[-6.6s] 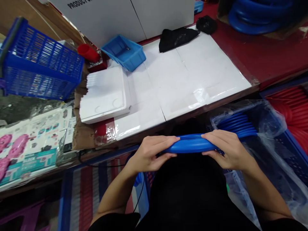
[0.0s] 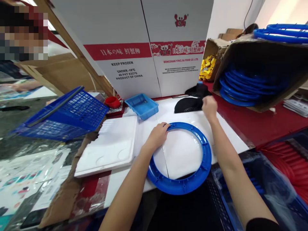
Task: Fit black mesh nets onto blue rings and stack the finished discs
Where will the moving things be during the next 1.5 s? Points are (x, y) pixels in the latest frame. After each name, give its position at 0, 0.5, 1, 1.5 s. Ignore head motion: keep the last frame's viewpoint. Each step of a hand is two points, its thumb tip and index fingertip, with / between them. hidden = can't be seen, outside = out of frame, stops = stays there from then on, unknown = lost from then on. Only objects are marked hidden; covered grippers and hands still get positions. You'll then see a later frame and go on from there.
black mesh net with Throw Ball logo: (188, 105) (187, 105) (192, 118) (165, 140)
left hand: (168, 131)/(172, 126) (168, 131)/(172, 126) (180, 133)/(173, 113) (157, 117)/(159, 122)
right hand: (210, 97)/(207, 97) (204, 96)/(202, 98) (186, 113)/(184, 112) (186, 130)/(179, 127)

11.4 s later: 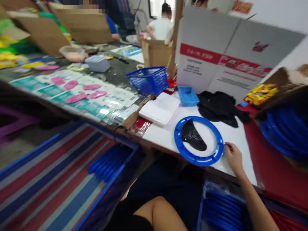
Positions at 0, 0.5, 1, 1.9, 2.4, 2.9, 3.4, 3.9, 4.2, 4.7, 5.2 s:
blue plastic ring: (199, 141) (199, 141) (199, 141) (199, 141) (199, 141) (199, 141) (199, 141) (195, 141) (195, 141) (196, 142) (192, 144)
black mesh net with Throw Ball logo: (193, 135) (193, 135) (193, 135) (196, 127) (195, 135) (197, 136) (202, 141) (197, 141) (196, 140) (193, 143) (192, 142)
right hand: (226, 146)/(225, 143) (228, 146)/(229, 141) (228, 145)/(228, 142) (228, 143)/(225, 141) (227, 145)/(224, 142) (202, 131)/(199, 119) (208, 135)/(205, 133) (211, 124)/(210, 125) (215, 123)/(214, 124) (210, 126)/(206, 125) (209, 133)/(206, 130)

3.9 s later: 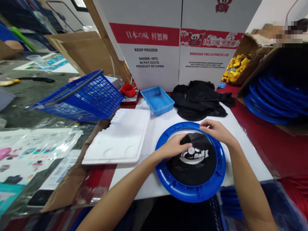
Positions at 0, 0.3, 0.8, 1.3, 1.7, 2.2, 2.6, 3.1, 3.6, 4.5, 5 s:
black mesh net with Throw Ball logo: (192, 159) (190, 157) (189, 166) (187, 162) (188, 161) (188, 161) (187, 161) (187, 157) (186, 157) (186, 157) (187, 153)
left hand: (193, 144)/(195, 138) (187, 138)/(188, 134) (194, 143)/(195, 142) (182, 134)/(185, 134) (192, 177)/(198, 151) (184, 136)/(186, 132) (185, 135)/(186, 132) (185, 129)/(186, 131) (183, 132)/(187, 131) (182, 132)/(186, 129) (181, 141)/(184, 135)
right hand: (200, 129)/(200, 129) (205, 124)/(204, 125) (200, 131)/(195, 130) (202, 139)/(198, 136) (195, 137)/(192, 135) (191, 136)/(188, 138) (193, 135)/(189, 137) (194, 131)/(190, 130) (193, 131)/(189, 130) (195, 131)/(188, 130) (195, 131)/(189, 130)

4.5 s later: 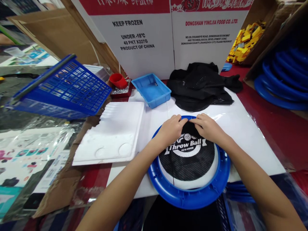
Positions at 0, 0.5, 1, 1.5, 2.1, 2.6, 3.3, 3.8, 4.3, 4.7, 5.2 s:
blue plastic ring: (189, 162) (190, 160) (190, 166) (188, 166) (188, 163) (189, 160) (189, 162) (189, 163) (196, 175) stops
black mesh net with Throw Ball logo: (187, 151) (187, 147) (185, 152) (184, 157) (186, 161) (186, 158) (186, 160) (188, 160) (191, 168) (191, 162) (192, 163)
left hand: (180, 125)/(186, 121) (179, 135)/(183, 129) (187, 172)/(192, 169) (185, 182)/(192, 176) (186, 197)/(193, 199) (185, 196)/(192, 202) (186, 197)/(192, 200) (180, 171)/(185, 167) (181, 145)/(196, 144) (176, 137)/(182, 138) (187, 148)/(186, 138)
right hand: (195, 123)/(188, 122) (196, 123)/(189, 122) (196, 170)/(190, 159) (197, 181)/(192, 179) (200, 200)/(194, 205) (200, 198)/(196, 203) (200, 198)/(196, 201) (206, 197)/(196, 196) (197, 156)/(194, 159) (192, 144)/(190, 140) (191, 141)/(190, 141)

